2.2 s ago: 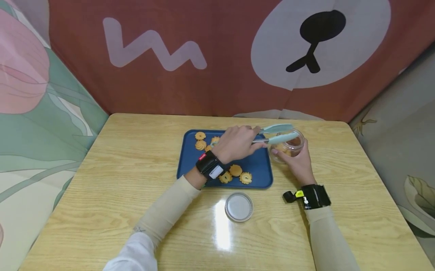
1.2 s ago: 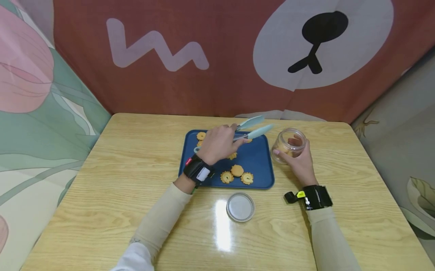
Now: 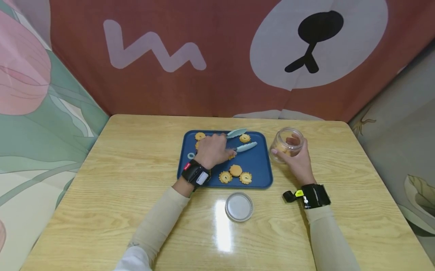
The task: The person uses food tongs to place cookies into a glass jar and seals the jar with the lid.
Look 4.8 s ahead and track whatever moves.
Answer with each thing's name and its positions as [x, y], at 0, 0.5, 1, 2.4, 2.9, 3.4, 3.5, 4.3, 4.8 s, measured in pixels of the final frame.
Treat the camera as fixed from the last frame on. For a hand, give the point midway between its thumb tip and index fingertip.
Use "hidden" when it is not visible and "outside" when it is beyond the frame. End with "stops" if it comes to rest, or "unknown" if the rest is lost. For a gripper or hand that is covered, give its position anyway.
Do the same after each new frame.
light blue food tongs: [226, 144] [226, 147] [224, 145] [239, 135] [257, 134] [263, 136] [263, 136] [263, 135] [251, 135]
flower-shaped ring cookie: [245, 139] [245, 139] [244, 137] [264, 125] [285, 126] [289, 131] [289, 131] [286, 140] [286, 140]
left hand: [231, 151] [230, 156] [230, 148] [248, 136] [265, 135] [272, 137] [272, 137] [269, 135] [260, 135]

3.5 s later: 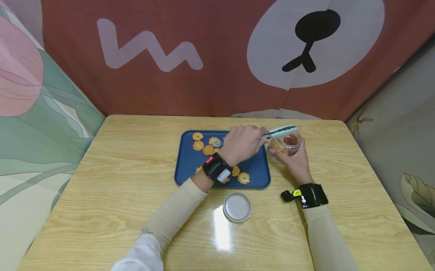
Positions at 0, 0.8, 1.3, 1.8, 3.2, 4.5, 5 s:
light blue food tongs: [261, 136] [260, 135] [249, 135] [231, 140] [208, 169] [207, 172] [210, 168]
flower-shaped ring cookie: [287, 131] [284, 140] [284, 140] [284, 140] hidden hidden hidden
round golden cookie: [235, 171] [235, 171] [235, 171] [235, 171] [235, 171] [233, 169] [236, 162]
left hand: [269, 137] [267, 134] [258, 135] [242, 140] [217, 171] [217, 174] [220, 169]

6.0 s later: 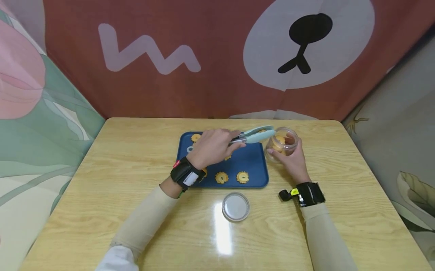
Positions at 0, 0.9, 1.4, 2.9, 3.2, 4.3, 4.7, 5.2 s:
light blue food tongs: [235, 140] [258, 136] [261, 137] [234, 150] [222, 161] [215, 175] [215, 175] [217, 167]
round golden cookie: [262, 132] [283, 132] hidden hidden hidden hidden hidden hidden
pale flower-shaped ring cookie: [243, 177] [243, 177] [243, 177] [243, 177] [243, 177] [243, 177] [242, 175] [245, 164]
left hand: [246, 140] [267, 137] [267, 140] [243, 150] [231, 161] [224, 177] [225, 178] [226, 168]

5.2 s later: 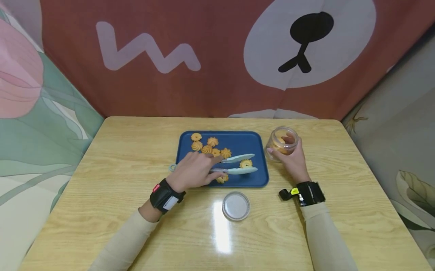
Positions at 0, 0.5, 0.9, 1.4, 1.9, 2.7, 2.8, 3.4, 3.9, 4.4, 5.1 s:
light blue food tongs: [217, 166] [225, 158] [229, 151] [240, 141] [250, 136] [256, 133] [256, 134] [254, 133] [247, 133] [234, 137] [214, 148]
pale flower-shaped ring cookie: [246, 164] [253, 157] [259, 148] [269, 138] [279, 133] [284, 132] [283, 138] hidden hidden hidden hidden
left hand: [227, 168] [233, 160] [238, 152] [248, 143] [259, 137] [267, 134] [267, 134] [264, 133] [258, 133] [244, 138] [224, 148]

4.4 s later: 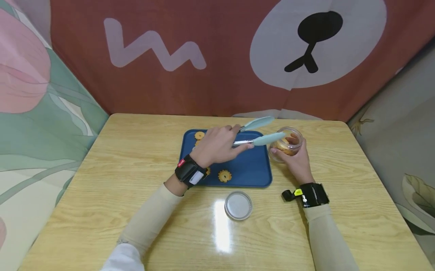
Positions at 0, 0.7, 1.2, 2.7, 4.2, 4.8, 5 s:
light blue food tongs: [239, 137] [218, 148] [209, 153] [205, 156] [237, 138] [261, 130] [263, 128]
star-shaped cookie: [229, 152] [229, 152] [229, 152] [229, 152] [264, 137] [288, 131] [287, 130]
left hand: [248, 138] [228, 148] [220, 154] [216, 156] [247, 139] [270, 133] [269, 135]

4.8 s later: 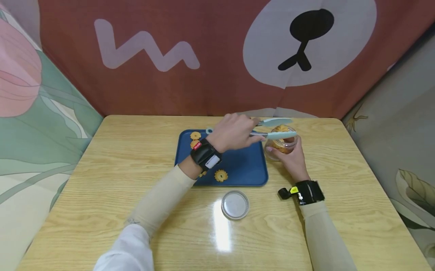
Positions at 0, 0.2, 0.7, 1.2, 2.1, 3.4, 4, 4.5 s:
light blue food tongs: [255, 129] [257, 127] [261, 128] [259, 128] [225, 132] [178, 154] [181, 154] [182, 154]
star-shaped cookie: [282, 129] [282, 128] [284, 140] hidden hidden hidden hidden hidden
left hand: [264, 131] [263, 133] [268, 134] [265, 136] [236, 134] [188, 155] [191, 154] [192, 153]

